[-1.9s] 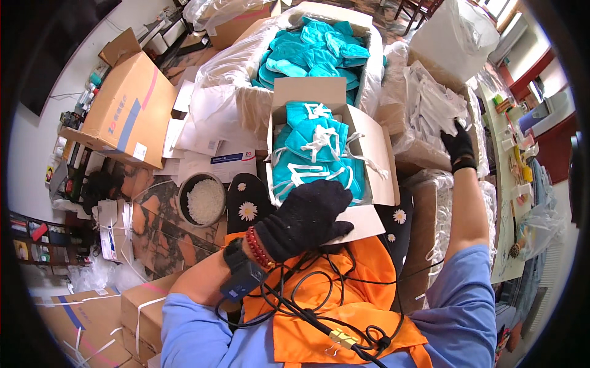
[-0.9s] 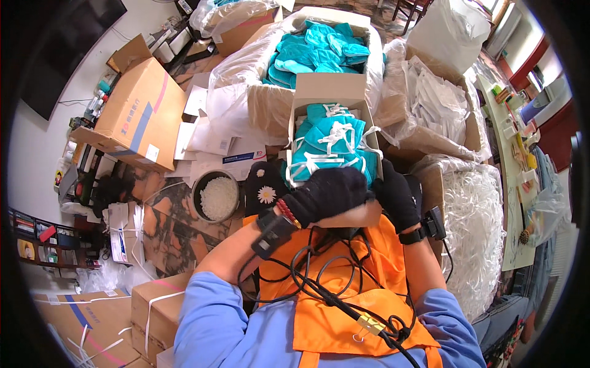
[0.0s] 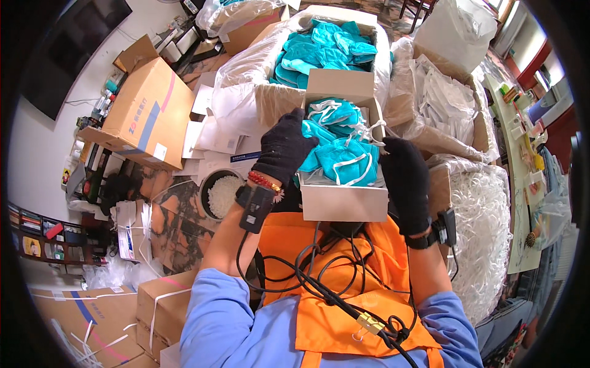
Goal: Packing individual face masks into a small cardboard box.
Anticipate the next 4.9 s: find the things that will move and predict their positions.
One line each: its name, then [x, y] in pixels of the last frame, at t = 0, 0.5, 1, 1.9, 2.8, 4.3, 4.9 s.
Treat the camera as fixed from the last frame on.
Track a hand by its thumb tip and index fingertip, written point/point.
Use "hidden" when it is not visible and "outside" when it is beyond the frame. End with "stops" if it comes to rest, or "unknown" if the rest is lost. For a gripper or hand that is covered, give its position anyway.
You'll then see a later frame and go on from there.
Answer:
stack of teal face masks: [327, 133] [318, 128] [337, 155] [333, 146] [335, 133] [336, 114] [328, 126]
bunch of white mask straps: hidden hidden hidden hidden hidden [378, 119] [365, 150]
left hand: [315, 140]/[301, 113] [297, 118]/[302, 117] [281, 104]/[282, 98] [325, 142]/[325, 133] [323, 134]/[321, 128] [327, 128]/[324, 123] [308, 125]/[317, 113]
right hand: [383, 157]/[388, 141] [369, 160]/[371, 147] [360, 157]/[360, 147] [378, 147]/[393, 111] [361, 157]/[356, 168] [404, 121]/[407, 117] [388, 158]/[385, 157]

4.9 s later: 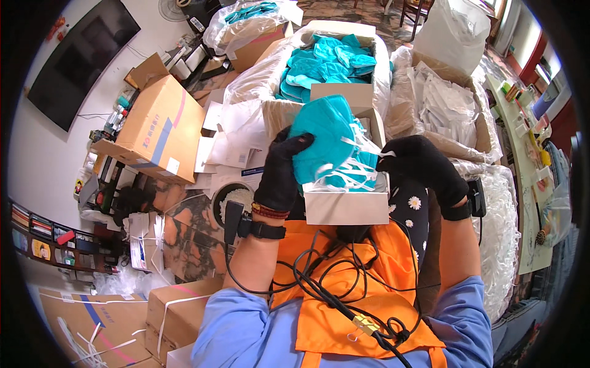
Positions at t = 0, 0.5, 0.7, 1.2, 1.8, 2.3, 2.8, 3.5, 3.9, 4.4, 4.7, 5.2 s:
stack of teal face masks: [324, 136] [306, 128] [304, 133] [335, 141] [359, 136] [413, 101] [366, 101] [316, 94] [343, 104] [342, 119] [339, 127] [380, 172]
bunch of white mask straps: [361, 156] [335, 161] [357, 147] [338, 169] [351, 176] [364, 150] [359, 160] [375, 123] [354, 153] [344, 174] [344, 178] [348, 203]
left hand: [306, 136]/[315, 125] [299, 130]/[306, 116] [280, 132]/[292, 118] [317, 140]/[330, 127] [344, 159]/[345, 153] [325, 160]/[334, 161] [362, 127]/[357, 114] [313, 108]/[318, 101] [335, 114]/[338, 109] [349, 142]/[347, 146] [354, 143]/[354, 145] [379, 202]/[379, 184]
right hand: [384, 163]/[382, 163] [356, 200]/[345, 197] [390, 169]/[384, 163] [414, 127]/[411, 97] [376, 128]/[368, 127] [425, 107]/[419, 100] [375, 119]/[368, 110] [427, 126]/[415, 122] [406, 125]/[410, 102] [356, 152]/[352, 165] [363, 156]/[359, 181] [417, 127]/[412, 123]

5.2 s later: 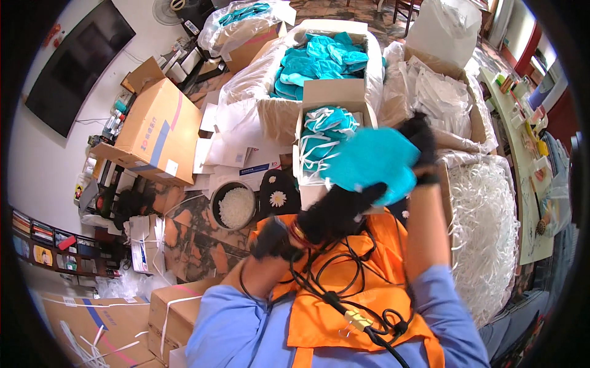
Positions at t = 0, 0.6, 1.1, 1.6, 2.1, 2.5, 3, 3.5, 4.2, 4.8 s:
stack of teal face masks: [373, 164] [371, 143] [367, 119] [335, 115] [339, 138] [351, 159] [318, 35] hidden hidden hidden
bunch of white mask straps: [343, 193] [348, 226] [356, 181] [345, 181] [363, 188] [392, 131] [401, 163] [398, 140] [406, 151] [407, 155]
left hand: [374, 192]/[373, 175] [367, 159]/[381, 168] [310, 117]/[346, 127] [338, 125]/[336, 123] [350, 159]/[350, 141] [357, 175]/[358, 158] [332, 39]/[339, 48] [396, 141]/[405, 147] [390, 183]/[402, 170] [399, 176]/[402, 184]
right hand: [410, 120]/[405, 116] [361, 159]/[359, 131] [385, 127]/[377, 121] [335, 156]/[337, 158] [375, 147]/[363, 145] [394, 131]/[395, 118] [406, 147]/[401, 147] [424, 105]/[407, 102] [434, 103]/[415, 101] [428, 105]/[413, 104]

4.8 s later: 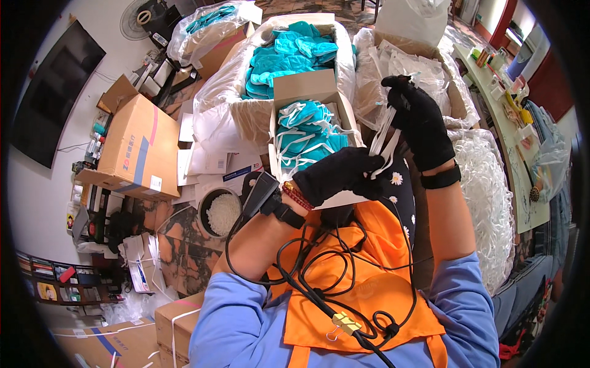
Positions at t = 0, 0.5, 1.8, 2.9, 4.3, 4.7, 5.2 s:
bunch of white mask straps: [384, 140] [386, 138] [381, 206] [451, 183] hidden hidden hidden
left hand: [379, 162]/[383, 170] [381, 162]/[383, 175] [370, 214]/[366, 230] [230, 215]/[228, 206] [277, 136]/[275, 131] [296, 129]/[298, 109] [290, 123]/[295, 110]
right hand: [401, 86]/[384, 88] [398, 80]/[380, 86] [373, 217]/[368, 204] [457, 177]/[449, 172] [446, 150]/[445, 141] [328, 131]/[323, 108] [317, 121]/[311, 106]

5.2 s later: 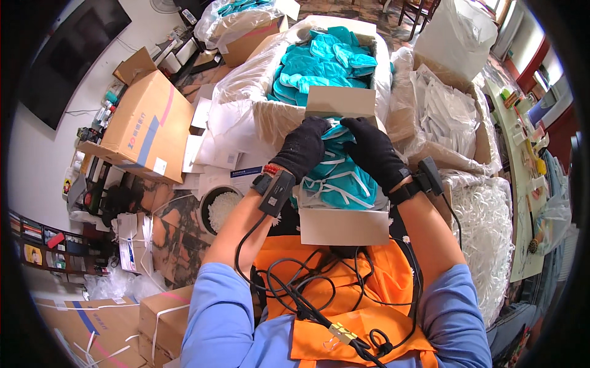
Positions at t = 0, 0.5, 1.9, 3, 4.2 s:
stack of teal face masks: [337, 140] [349, 129] [342, 140] [317, 137] [329, 153]
teal face mask with white straps: hidden hidden [343, 192] [341, 208] [341, 224]
left hand: [318, 139]/[326, 125] [301, 109]/[296, 87] [315, 149]/[318, 133] [311, 135]/[302, 111] [335, 163]/[329, 165]
right hand: [349, 144]/[345, 127] [380, 127]/[376, 121] [381, 133]/[369, 129] [375, 174]/[386, 119] [352, 188]/[343, 204]

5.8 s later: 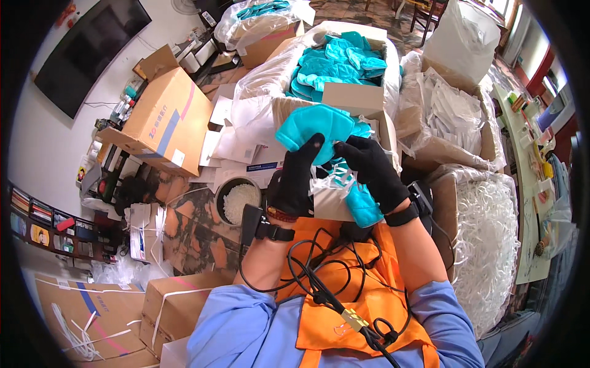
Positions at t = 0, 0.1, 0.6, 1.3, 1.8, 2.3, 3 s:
stack of teal face masks: [315, 131] [315, 134] [328, 152] [366, 149] [349, 143] [338, 127] [332, 134]
teal face mask with white straps: [363, 204] [363, 205] [362, 203] [401, 186] [381, 193] [364, 199] [359, 203]
left hand: [319, 141]/[324, 136] [321, 148]/[328, 142] [346, 177]/[349, 159] [351, 155]/[369, 169] [351, 170]/[372, 173] [345, 141]/[341, 132] [345, 172]/[340, 143]
right hand: [341, 144]/[334, 148] [341, 144]/[334, 149] [363, 137]/[358, 126] [388, 162]/[355, 144] [365, 142]/[354, 135] [371, 133]/[362, 129] [358, 147]/[361, 148]

